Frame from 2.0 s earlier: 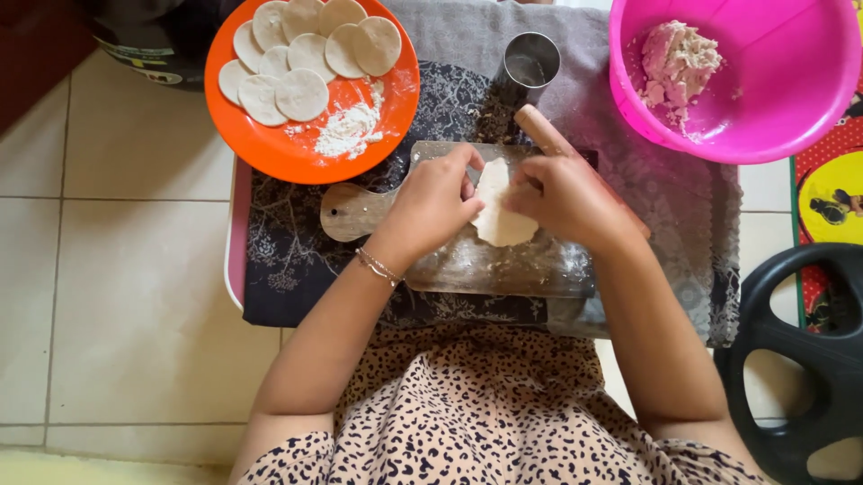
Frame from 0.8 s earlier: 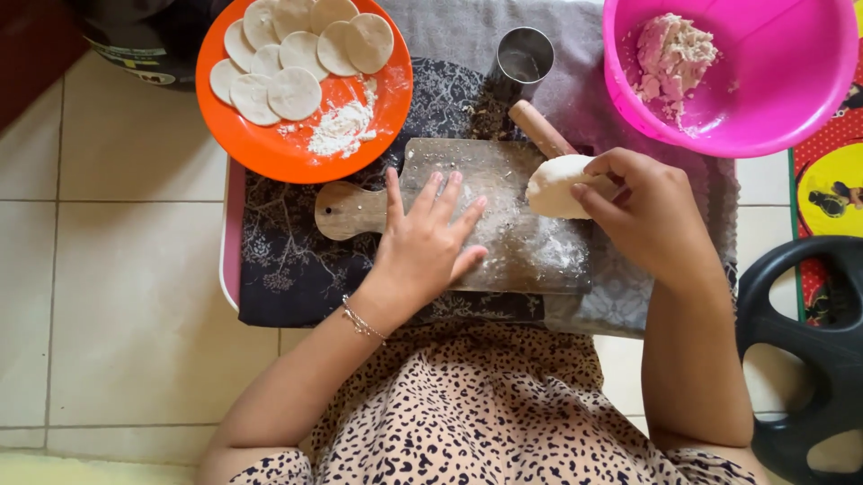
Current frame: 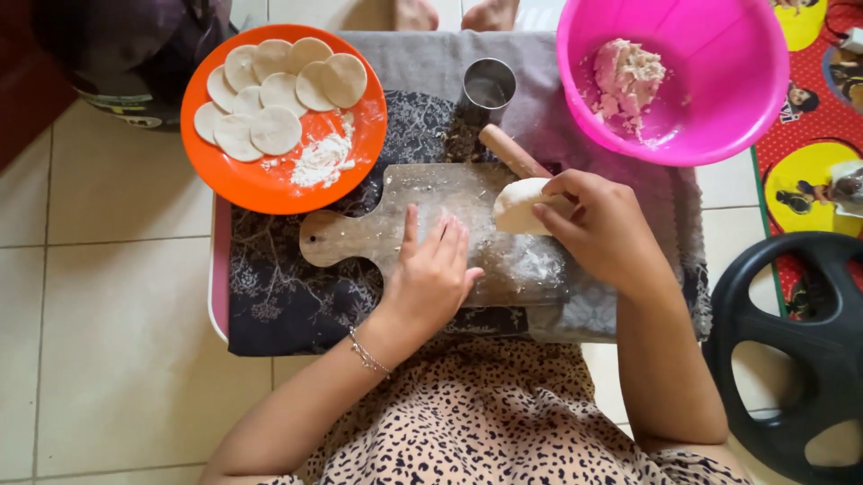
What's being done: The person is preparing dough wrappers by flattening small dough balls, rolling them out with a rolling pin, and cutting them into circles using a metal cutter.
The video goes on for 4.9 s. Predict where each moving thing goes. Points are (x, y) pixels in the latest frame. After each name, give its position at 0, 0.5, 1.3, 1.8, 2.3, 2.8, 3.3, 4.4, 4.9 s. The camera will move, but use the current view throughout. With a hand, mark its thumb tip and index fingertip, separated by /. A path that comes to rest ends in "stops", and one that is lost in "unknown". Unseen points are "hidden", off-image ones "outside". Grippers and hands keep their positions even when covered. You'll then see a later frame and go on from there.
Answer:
wooden rolling pin: (529, 167) (529, 167) (529, 167) (545, 182) (483, 215) (488, 208) (485, 209) (481, 231) (482, 251)
flattened dough piece: (526, 206) (489, 205) (511, 229) (506, 227) (487, 229) stops
left hand: (482, 265)/(467, 229) (452, 242)/(453, 237) (487, 213)/(505, 202) (490, 252)/(488, 207) (453, 203)/(441, 172) (462, 182)/(431, 122) (464, 192)/(428, 136) (459, 245)/(443, 189) (466, 296)/(449, 238)
right hand: (543, 216)/(542, 197) (496, 210)/(499, 216) (567, 231)/(569, 222) (553, 212)/(563, 181) (529, 237)/(521, 206) (528, 182)/(546, 151) (527, 188)/(541, 150) (517, 242)/(535, 187) (523, 288)/(537, 232)

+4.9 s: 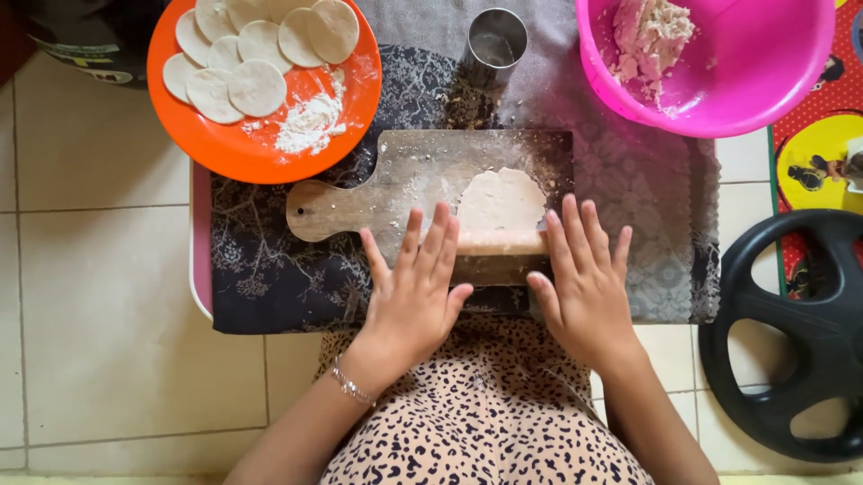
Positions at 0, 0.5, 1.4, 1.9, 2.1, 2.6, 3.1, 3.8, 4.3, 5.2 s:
wooden rolling pin: (496, 241) (498, 194) (550, 213) (568, 186) (588, 182) (615, 179) (614, 176) (646, 175) stops
round metal cutter: (494, 47) (494, 47) (494, 47) (494, 47) (494, 47) (494, 47) (494, 47) (514, 140) (520, 198) (501, 203)
flattened dough piece: (500, 209) (500, 209) (500, 209) (505, 204) (508, 205) (513, 203) (510, 204) (531, 231) stops
left hand: (470, 281)/(454, 218) (468, 174)/(444, 113) (415, 253)/(412, 202) (538, 294)/(512, 223) (539, 299)/(510, 220) (529, 279)/(506, 216) (532, 280)/(510, 219) (436, 185)/(442, 158) (478, 193)/(490, 163) (434, 164)/(454, 149)
right hand: (532, 274)/(550, 214) (521, 168)/(539, 117) (576, 246)/(584, 234) (585, 228)/(602, 196) (603, 227)/(620, 198) (618, 224)/(641, 195) (594, 211)/(627, 170) (518, 172)/(531, 61) (520, 241)/(529, 138) (474, 203)/(476, 193)

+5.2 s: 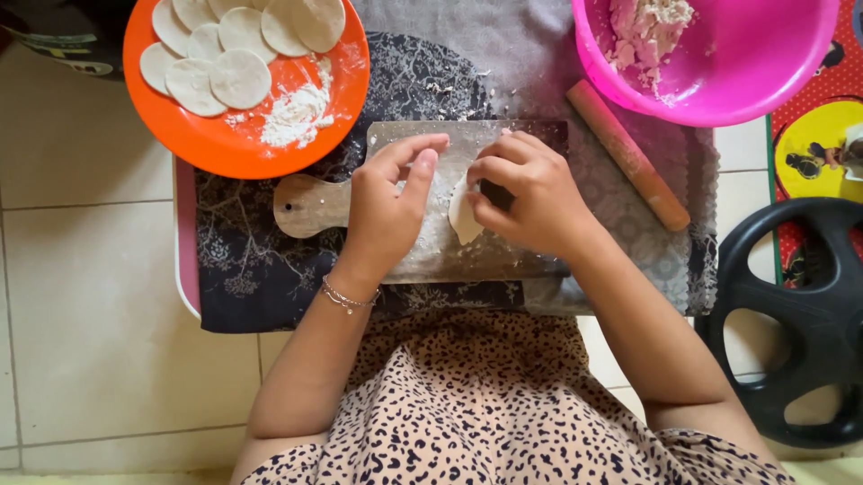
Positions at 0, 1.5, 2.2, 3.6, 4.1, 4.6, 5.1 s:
round metal cutter: (496, 193) (572, 156) (557, 163) (568, 163) stops
round dough wrapper: hidden (498, 196) (501, 197) (520, 181) (486, 209) (313, 67) (290, 55)
left hand: (428, 152)/(448, 137) (465, 170)/(473, 152) (501, 215)/(475, 190) (513, 197)/(518, 178) (409, 239)/(405, 214) (331, 228)/(322, 211) (321, 232)/(313, 212)
right hand: (469, 193)/(471, 182) (589, 129)/(568, 115) (535, 153)/(540, 137) (551, 237)/(521, 230) (499, 210)/(492, 198) (338, 62)/(320, 47) (307, 39)/(296, 24)

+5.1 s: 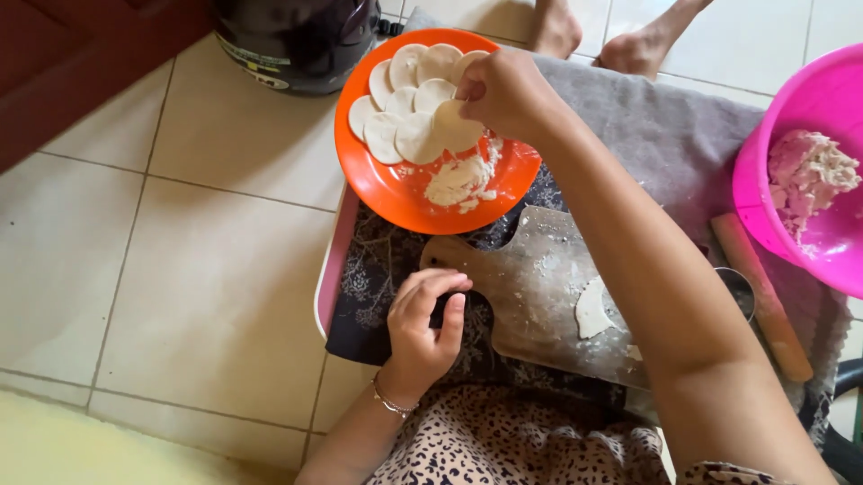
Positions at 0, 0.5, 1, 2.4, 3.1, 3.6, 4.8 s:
round dough wrapper: (457, 125) (453, 133) (480, 121) (513, 121) stops
round dough wrapper: (418, 137) (418, 137) (422, 138) (412, 148) (388, 169) stops
left hand: (464, 297)/(462, 278) (465, 299)/(462, 281) (426, 151)/(419, 104) (407, 139)/(406, 119) (376, 131)/(360, 123) (365, 118)/(368, 124) (391, 117)/(385, 93)
right hand: (472, 112)/(467, 99) (467, 117)/(461, 105) (500, 105)/(498, 95) (513, 78)/(522, 75) (517, 67)/(526, 71) (564, 57)/(579, 61) outside

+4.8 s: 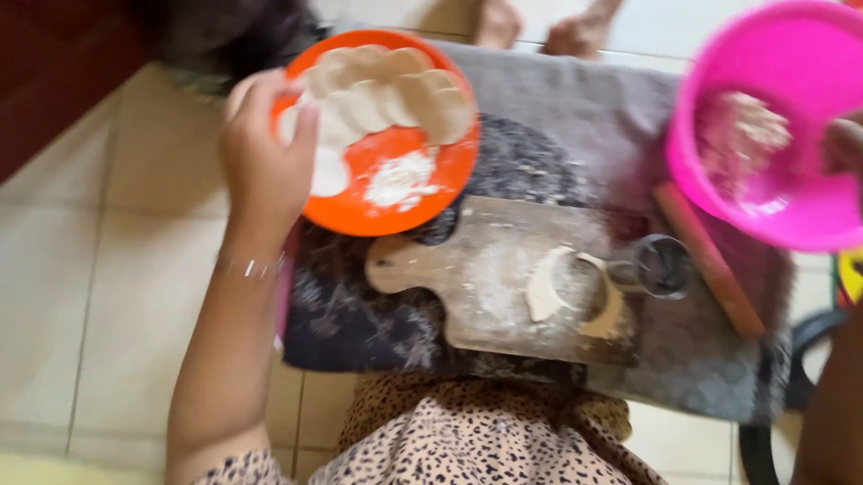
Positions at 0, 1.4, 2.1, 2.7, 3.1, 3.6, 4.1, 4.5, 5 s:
round metal cutter: (653, 267) (653, 267) (653, 267) (653, 267) (653, 267) (653, 267) (653, 267) (629, 260) (582, 156)
large crumbly dough lump: (742, 132) (728, 124) (726, 126) (740, 105) (748, 133) (718, 135) (742, 145) stops
small dough chunk: hidden hidden hidden hidden hidden (716, 102) (573, 260) (559, 271) (564, 279)
left hand: (308, 116)/(297, 92) (409, 207)/(408, 196) (401, 207)/(403, 197) (382, 212)/(389, 207) (375, 214)/(384, 207) (370, 214)/(379, 208) (491, 260)/(492, 240) (549, 322)/(561, 270) (553, 312)/(566, 275)
right hand: (835, 141)/(817, 161) (746, 125)/(749, 121) (750, 141)/(760, 121) (790, 108)/(783, 98) (823, 78)/(824, 72) (743, 87)/(718, 93) (586, 284)/(568, 264) (626, 292)/(632, 224) (576, 177)/(585, 102)

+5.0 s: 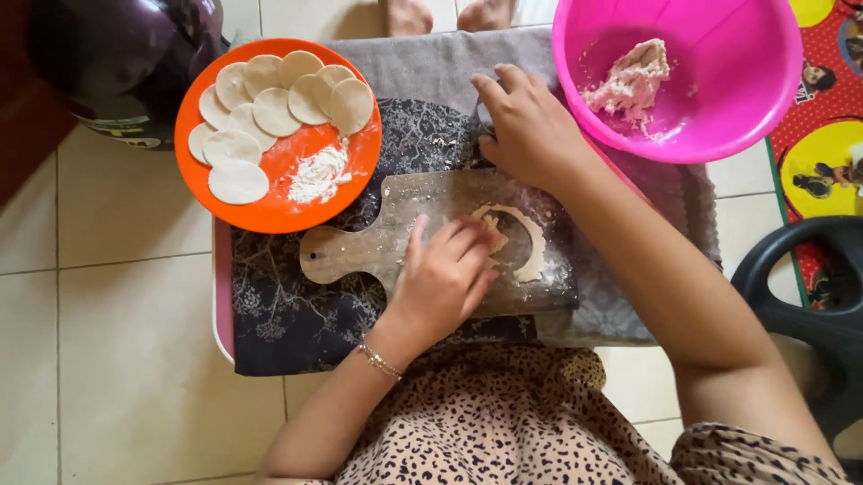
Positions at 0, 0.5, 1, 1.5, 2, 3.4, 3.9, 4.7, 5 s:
flattened dough piece: (531, 245) (512, 223) (508, 225) (499, 245) (493, 239) (482, 241) (487, 232) (500, 237) (500, 237)
left hand: (490, 271)/(494, 234) (497, 247)/(485, 215) (498, 252)/(500, 230) (505, 287)/(484, 214) (496, 277)/(492, 242) (356, 240)/(361, 227) (346, 240)/(355, 228) (399, 189)/(329, 112) (400, 190)/(329, 102)
right hand: (491, 142)/(480, 70) (532, 254)/(532, 226) (533, 246)/(532, 233) (526, 234)/(521, 215) (505, 237)/(503, 213) (492, 248)/(480, 240) (504, 241)/(487, 235) (541, 239)/(543, 221) (544, 242)/(547, 220)

